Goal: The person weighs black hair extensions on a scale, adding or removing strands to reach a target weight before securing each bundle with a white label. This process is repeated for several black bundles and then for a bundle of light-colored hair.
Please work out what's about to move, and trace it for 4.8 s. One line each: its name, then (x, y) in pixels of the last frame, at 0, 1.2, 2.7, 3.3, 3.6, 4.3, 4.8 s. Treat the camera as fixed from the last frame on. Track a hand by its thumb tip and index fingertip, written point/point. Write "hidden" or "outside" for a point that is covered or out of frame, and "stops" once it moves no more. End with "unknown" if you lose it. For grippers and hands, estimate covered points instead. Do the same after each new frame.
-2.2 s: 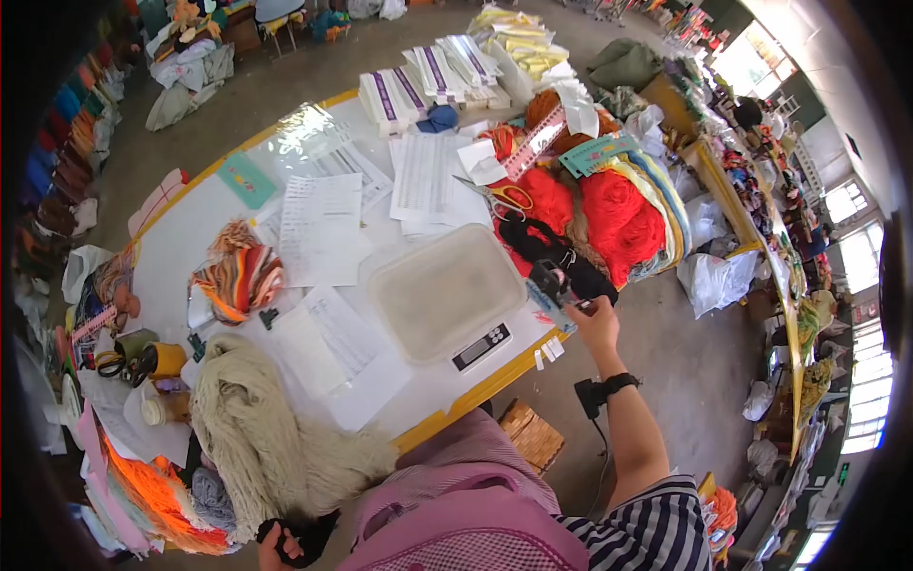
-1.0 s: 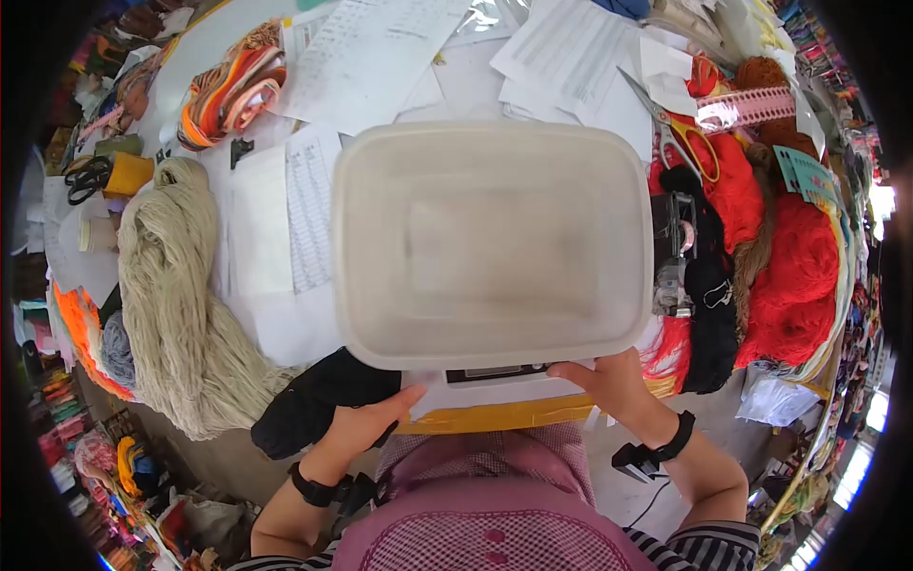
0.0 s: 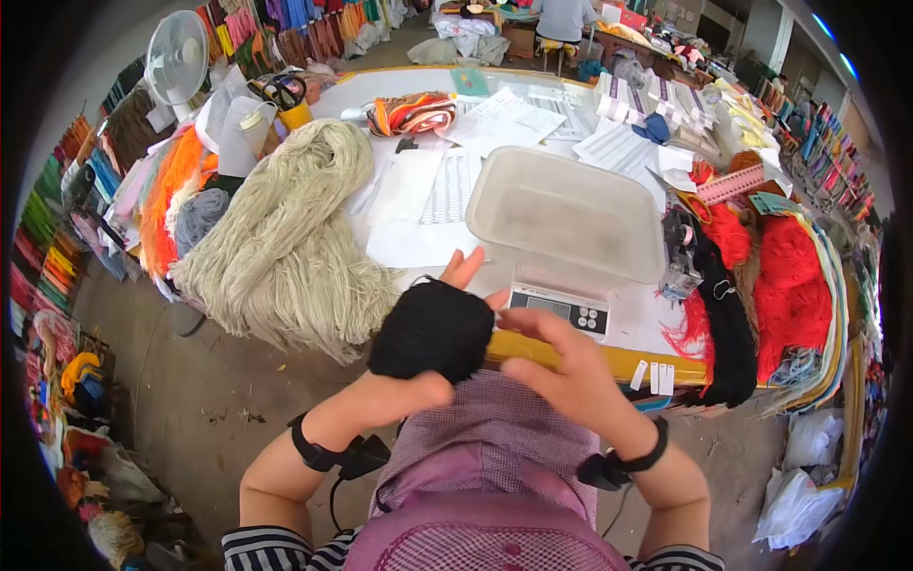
large black hair bundle: (432, 331) (328, 309) (394, 358) (358, 354) (358, 353) (343, 319) (306, 305)
left hand: (472, 373)/(489, 296) (254, 227)/(304, 197) (374, 357)/(398, 379) (318, 304)/(400, 282) (381, 327)/(395, 307) (217, 340)/(226, 363) (216, 358)/(228, 376)
right hand: (504, 369)/(514, 319) (553, 481)/(556, 474) (463, 319)/(471, 333) (387, 334)/(387, 336) (398, 315)/(387, 307) (490, 30)/(500, 38) outside

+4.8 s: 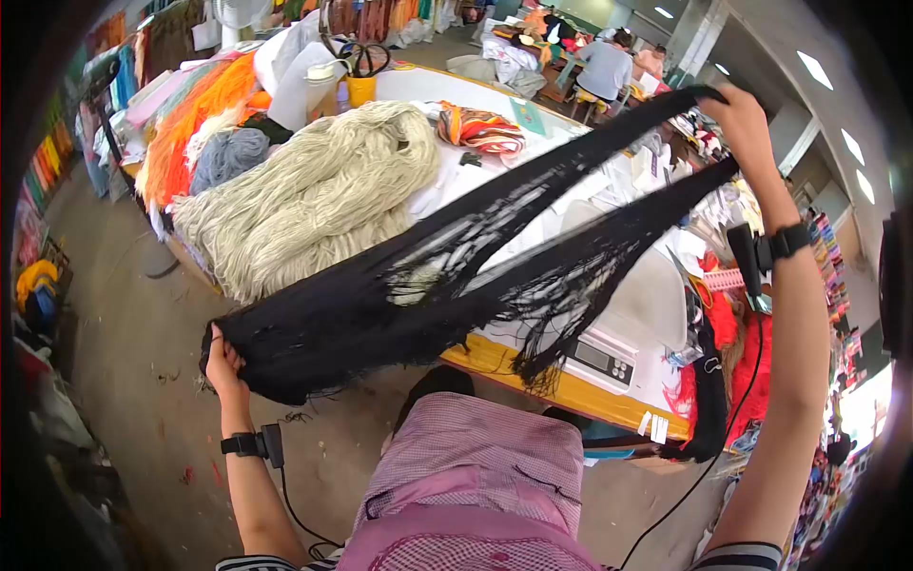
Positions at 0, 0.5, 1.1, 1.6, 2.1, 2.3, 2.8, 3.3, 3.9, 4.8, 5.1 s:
large black hair bundle: (399, 307) (443, 329) (433, 390) (502, 420) (421, 424) (413, 419) (467, 422) (496, 418) (508, 401) (541, 407) (543, 432)
tape dispenser: hidden (647, 284) (688, 331) stops
left hand: (212, 325)/(222, 351) (428, 412)/(507, 308) (406, 558)/(613, 352) (272, 342)/(327, 233) (299, 391)/(323, 345) (285, 377)/(300, 352) (457, 423)/(453, 421) (474, 383)/(471, 395) (434, 313)/(424, 324) (530, 312)/(567, 342) (568, 434)/(577, 393)
right hand: (703, 98)/(711, 100) (600, 261)/(556, 281) (452, 420)/(451, 364) (582, 471)/(591, 434) (526, 478)/(517, 471) (519, 457)/(516, 440) (510, 425)/(502, 430) (563, 408)/(566, 401) (595, 388)/(587, 377) (586, 424)/(597, 390) (630, 424)/(609, 420)

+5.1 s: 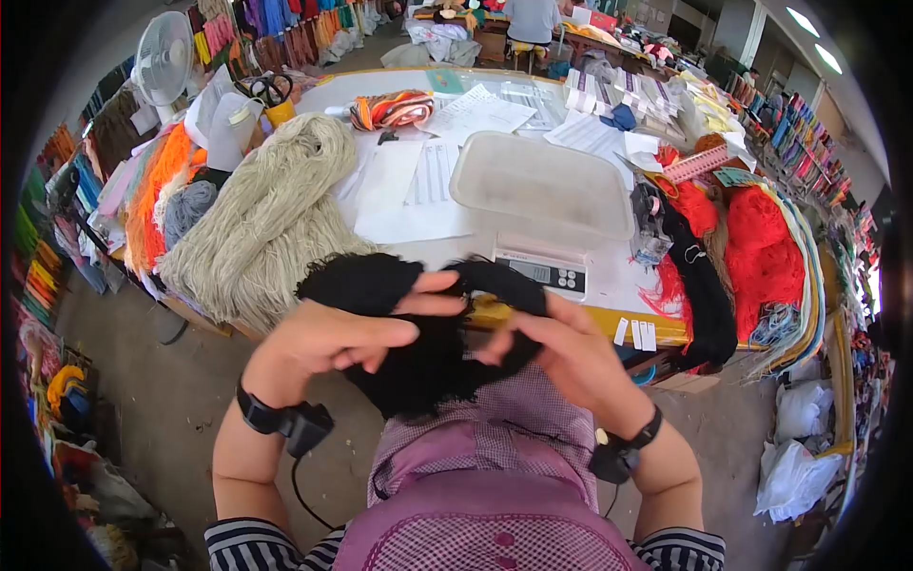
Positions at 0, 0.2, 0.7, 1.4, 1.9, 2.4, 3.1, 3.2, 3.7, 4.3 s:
large black hair bundle: (407, 335) (395, 348) (405, 392) (255, 389) (316, 366) (313, 363) (352, 328) (368, 322) (431, 294) (465, 270)
small black hair bundle: hidden hidden hidden (744, 371) (601, 121) (587, 68) (538, 190) stops
left hand: (411, 327)/(442, 292) (252, 249)/(261, 276) (184, 288)/(186, 312) (190, 303)/(194, 317) (254, 323)/(256, 338) (286, 308)/(284, 327) (323, 267)/(322, 292) (348, 265)/(361, 285) (468, 278)/(491, 278) (531, 244)/(536, 246)
right hand: (525, 317)/(502, 318) (621, 367)/(609, 366) (744, 386)/(740, 397) (862, 285)/(845, 291) unknown

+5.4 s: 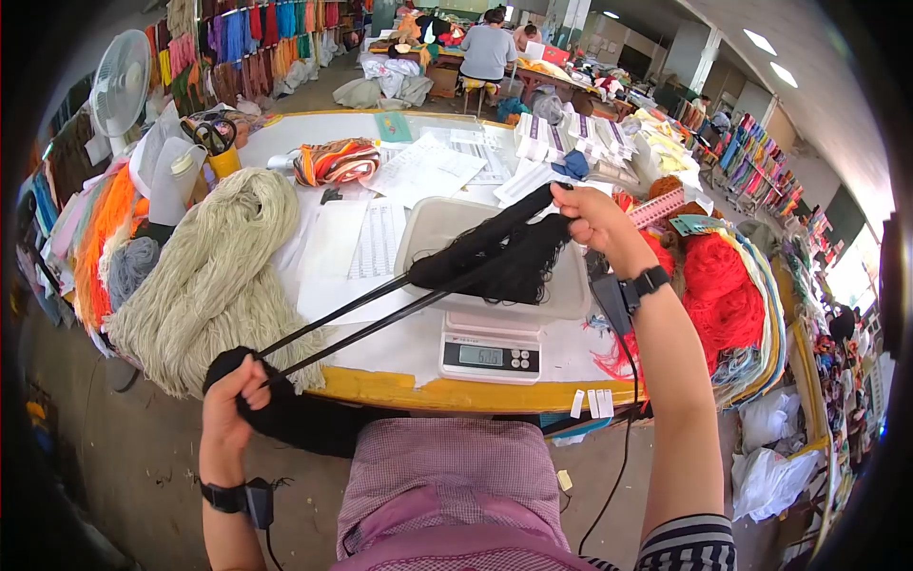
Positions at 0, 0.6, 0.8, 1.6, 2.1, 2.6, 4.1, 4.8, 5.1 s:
large black hair bundle: (292, 414) (193, 469) (174, 460) (293, 431) (295, 446) (414, 415) (253, 436) (182, 467) (240, 457)
small black hair bundle: (499, 254) (527, 255) (499, 261) (506, 278) (506, 278) (506, 278) (507, 276) (535, 232) (655, 401)
left hand: (244, 355)/(255, 374) (111, 418)/(114, 417) (113, 405)/(115, 378) (236, 377)/(253, 397) (271, 386)/(295, 403) (468, 425)/(484, 394) (139, 402)/(141, 402) (114, 430)/(109, 393) (123, 423)/(117, 363)
right hand: (551, 183)/(560, 203) (606, 156)/(608, 172) (527, 219)/(542, 213) (452, 334)/(450, 316) (576, 272)/(589, 245) (473, 415)/(464, 417) (531, 356)/(546, 334) (787, 84)/(729, 127) unknown

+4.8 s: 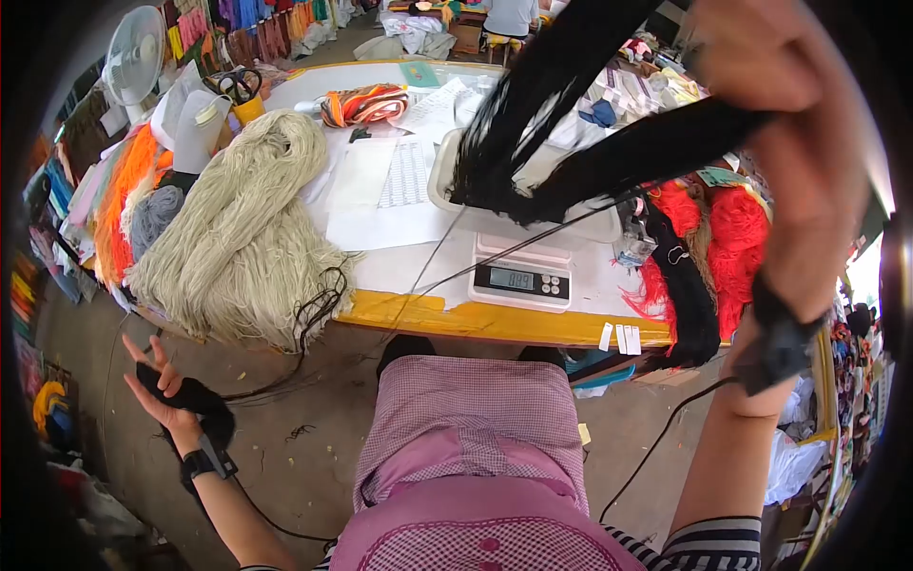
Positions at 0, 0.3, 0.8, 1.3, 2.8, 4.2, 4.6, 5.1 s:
large black hair bundle: (200, 407) (260, 383) (371, 344) (483, 349) (455, 320) (435, 318) (427, 318) (422, 317)
small black hair bundle: (571, 121) (703, 278) (492, 417) (535, 392) (505, 379) (501, 366) stops
white paper label: (606, 337) (606, 337) (606, 337) (606, 337) (520, 347) (481, 325) (471, 321) (464, 320)
left hand: (130, 371)/(128, 336) (138, 350)/(137, 293) (471, 393)/(422, 231) (532, 380)/(535, 320) (509, 348)/(518, 292) (490, 324)/(484, 319) (478, 324)/(476, 316) (474, 320)/(469, 313)

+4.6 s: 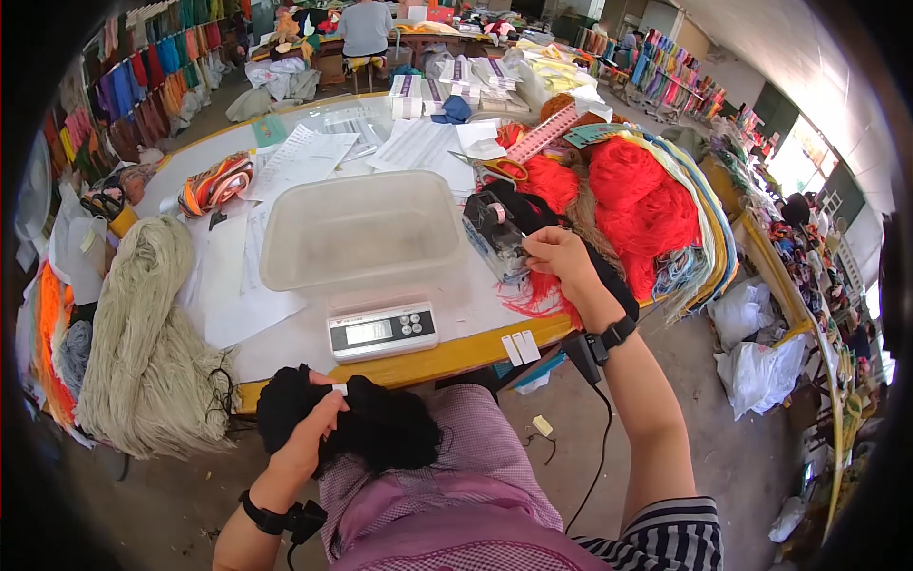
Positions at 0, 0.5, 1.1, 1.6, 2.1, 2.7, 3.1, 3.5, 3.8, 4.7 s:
large black hair bundle: (287, 405) (281, 406) (278, 408) (296, 407) (295, 420) (168, 501) (176, 465) (247, 447) (260, 434) (267, 406)
small black hair bundle: (385, 424) (385, 423) (384, 426) (391, 429) (385, 442) (431, 484) (413, 507) stops
white paper label: (340, 388) (333, 388) (329, 391) (370, 379) (388, 397) (395, 491) (422, 504) stops
left hand: (335, 396)/(334, 387) (329, 394)/(326, 386) (324, 397)/(321, 389) (341, 390)/(342, 383) (348, 406)/(350, 402) (183, 520)/(157, 455) (86, 404)/(146, 356) (142, 386)/(241, 323) (172, 358)/(261, 326) (268, 376)/(280, 360)
right hand: (527, 242)/(526, 243) (527, 248)/(528, 251) (531, 261)/(529, 264) (385, 394)/(382, 393) (369, 397)/(362, 380) (584, 477)/(570, 464) (401, 467)/(382, 442) (270, 435)/(268, 395) (281, 413)/(296, 396) (308, 352)/(294, 340)

